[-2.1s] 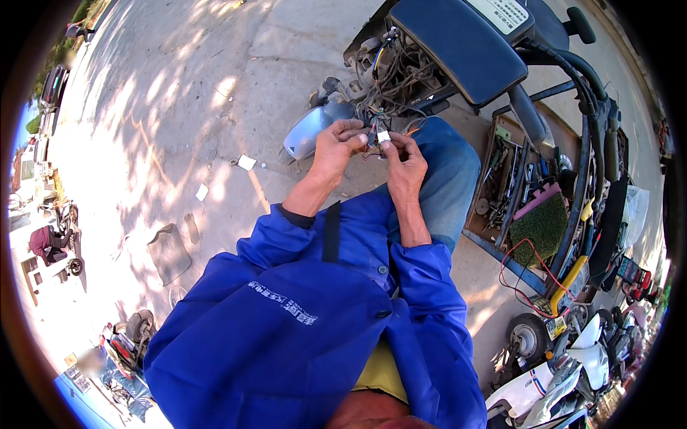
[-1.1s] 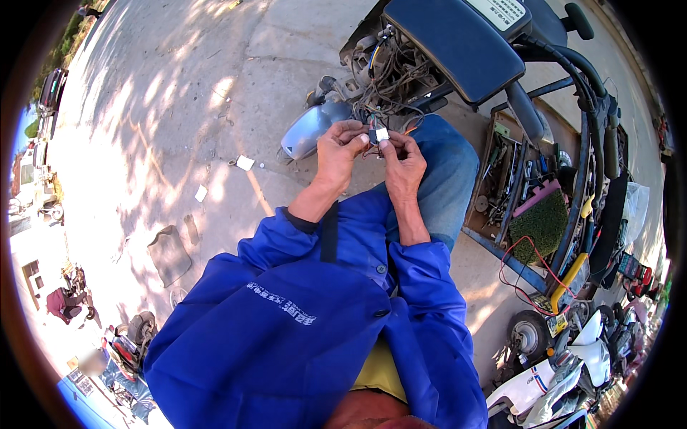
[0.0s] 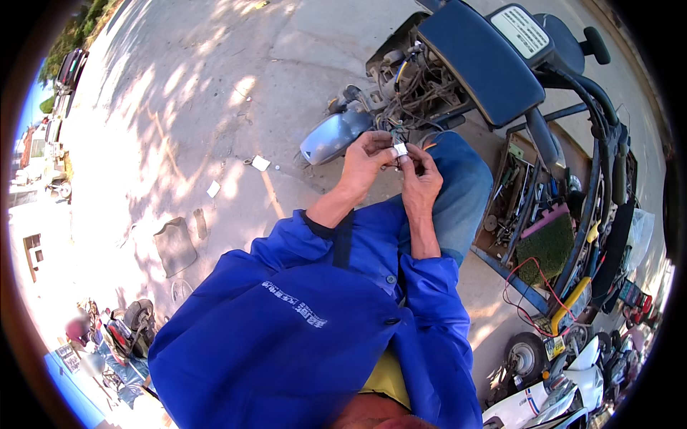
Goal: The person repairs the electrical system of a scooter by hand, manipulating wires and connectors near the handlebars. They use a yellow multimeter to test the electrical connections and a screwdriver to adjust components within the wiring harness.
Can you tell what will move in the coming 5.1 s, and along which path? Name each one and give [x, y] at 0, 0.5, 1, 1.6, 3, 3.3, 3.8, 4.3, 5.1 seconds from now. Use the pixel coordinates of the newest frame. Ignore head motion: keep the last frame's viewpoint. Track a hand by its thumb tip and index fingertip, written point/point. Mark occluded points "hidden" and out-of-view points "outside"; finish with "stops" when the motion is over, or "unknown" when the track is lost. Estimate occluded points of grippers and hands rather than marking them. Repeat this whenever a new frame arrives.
small black and white wire connector bunch: [398, 150] [400, 148] [393, 145] [393, 146] [388, 148] [389, 147] [380, 144] [375, 139] [374, 135]
left hand: [394, 152]/[390, 138] [397, 147]/[392, 137] [387, 142]/[381, 134] [388, 143]/[385, 139] [384, 146]/[380, 138] [383, 143]/[379, 136] [377, 141]/[371, 128] [370, 139]/[366, 124] [371, 135]/[365, 122]
right hand: [403, 159]/[408, 148] [406, 155]/[411, 145] [400, 155]/[407, 147] [403, 156]/[407, 148] [394, 156]/[400, 147] [395, 157]/[401, 146] [386, 154]/[394, 143] [383, 149]/[388, 139] [381, 144]/[383, 135]

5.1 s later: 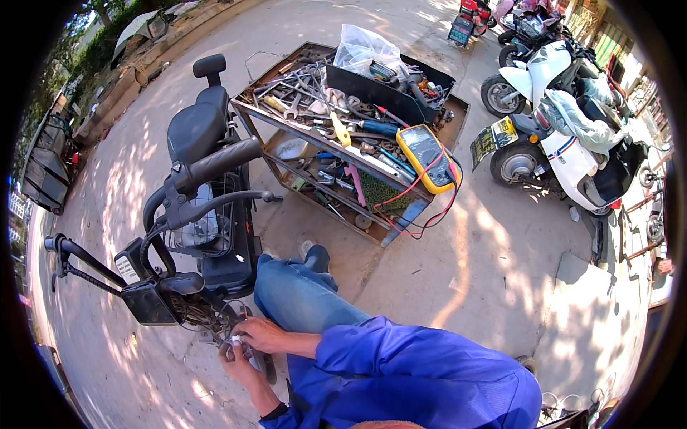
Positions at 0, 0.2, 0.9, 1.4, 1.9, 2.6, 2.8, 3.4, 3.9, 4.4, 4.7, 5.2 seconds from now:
small black and white wire connector bunch: [236, 340] [236, 340] [248, 323] [250, 325] [247, 331] [247, 331] [247, 330] [247, 330] [247, 331] [247, 331] [246, 340] [245, 341]
left hand: [235, 343]/[227, 341] [236, 343]/[228, 341] [249, 326]/[241, 326] [253, 330]/[237, 329] [284, 307]/[273, 303] [313, 297]/[310, 296] [315, 297]/[311, 295] [315, 296]/[312, 294] [315, 297]/[312, 295] [316, 300]/[313, 297] [316, 306]/[312, 300] [325, 307]/[320, 297]
right hand: [243, 339]/[237, 333] [244, 338]/[237, 333] [255, 322]/[249, 316] [256, 325]/[249, 315] [258, 337]/[248, 324] [257, 334]/[246, 324] [256, 333]/[246, 323] [256, 331]/[246, 323] [255, 330]/[246, 323] [256, 333]/[246, 324] [264, 337]/[253, 325] [271, 322]/[268, 305]

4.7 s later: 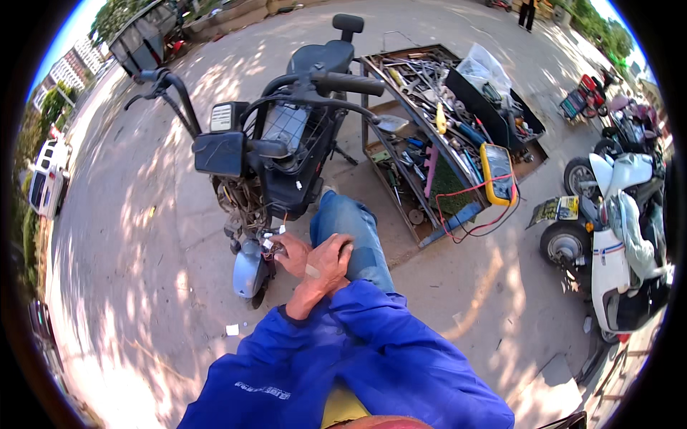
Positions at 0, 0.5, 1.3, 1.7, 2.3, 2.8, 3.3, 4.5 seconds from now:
left hand: [349, 246]/[349, 240] [357, 251]/[358, 240] [286, 258]/[274, 245] [264, 248]/[256, 240] [260, 249]/[252, 242] [255, 241]/[253, 233] [253, 237]/[251, 231] [264, 247]/[263, 238]
right hand: [284, 251]/[282, 236] [300, 240]/[307, 226] [274, 247]/[272, 234] [271, 242]/[269, 232] [262, 248]/[261, 237] [247, 249]/[252, 239] [235, 237]/[238, 234] [264, 240]/[266, 238]

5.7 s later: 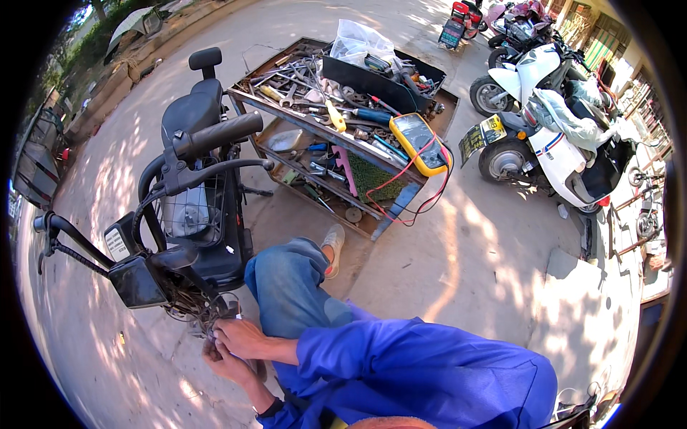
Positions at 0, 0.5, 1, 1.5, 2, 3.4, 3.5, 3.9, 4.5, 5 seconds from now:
small black and white wire connector bunch: [214, 340] [221, 334] [216, 332] [216, 332] [216, 326] [217, 329] [219, 328] [225, 322] [231, 315] [231, 319]
left hand: [215, 341]/[206, 340] [213, 338]/[203, 336] [218, 342]/[206, 334] [218, 341]/[202, 335] [222, 335]/[209, 329] [222, 338]/[211, 330] [224, 337]/[213, 328] [230, 330]/[215, 324] [239, 323]/[222, 319] [238, 327]/[220, 321]
right hand: [218, 334]/[219, 331] [233, 334]/[225, 327] [227, 329]/[223, 322] [226, 331]/[220, 324] [228, 328]/[221, 318] [225, 331]/[219, 321] [227, 328]/[219, 319] [232, 322]/[226, 314] [237, 316]/[230, 306] [237, 318]/[231, 309]

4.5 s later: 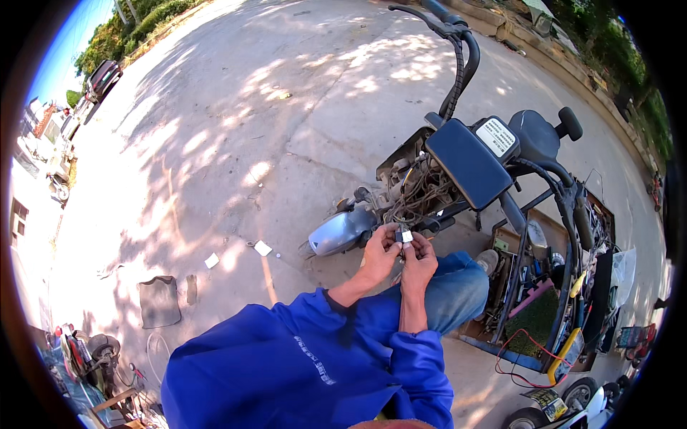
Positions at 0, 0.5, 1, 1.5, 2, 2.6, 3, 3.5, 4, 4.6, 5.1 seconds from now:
small black and white wire connector bunch: [405, 236] [402, 237] [401, 236] [398, 235] [397, 237] [397, 240] [402, 241] [396, 242] [399, 248] stops
right hand: [408, 243]/[413, 234] [406, 245]/[412, 236] [405, 245]/[410, 235] [403, 245]/[407, 236] [402, 247]/[406, 239] [403, 248]/[404, 240] [409, 247]/[408, 240] [404, 248]/[403, 242] stops

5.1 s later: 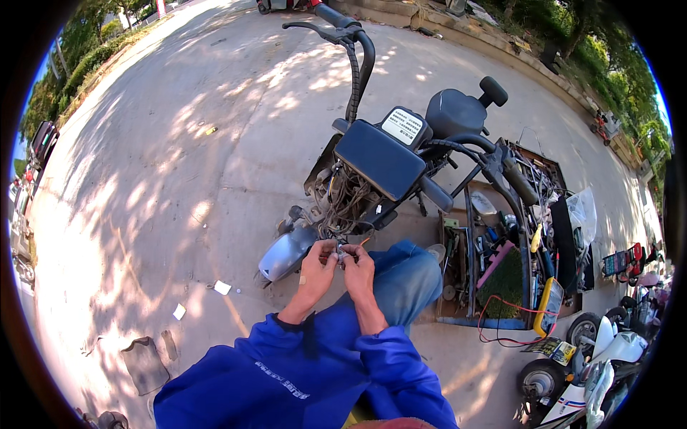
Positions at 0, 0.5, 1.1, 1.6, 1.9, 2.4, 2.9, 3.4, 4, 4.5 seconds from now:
small black and white wire connector bunch: [339, 255] [342, 254] [345, 255] [343, 253] [345, 252] [351, 247] [344, 245] [347, 246] [349, 248] [341, 254]
left hand: [332, 256]/[332, 244] [335, 257]/[334, 244] [339, 259]/[338, 245] [340, 264]/[335, 245] [342, 265]/[337, 244] [348, 261]/[342, 241] [342, 257]/[335, 239] [344, 257]/[339, 239] [343, 257]/[337, 239] [337, 262]/[333, 244]
right hand: [346, 254]/[342, 249] [348, 253]/[344, 247] [354, 253]/[349, 246] [355, 253]/[350, 246] [357, 252]/[352, 246] [362, 247]/[359, 245] [353, 248]/[350, 244] [355, 248]/[354, 249] [356, 248]/[354, 245] [346, 257]/[345, 250]

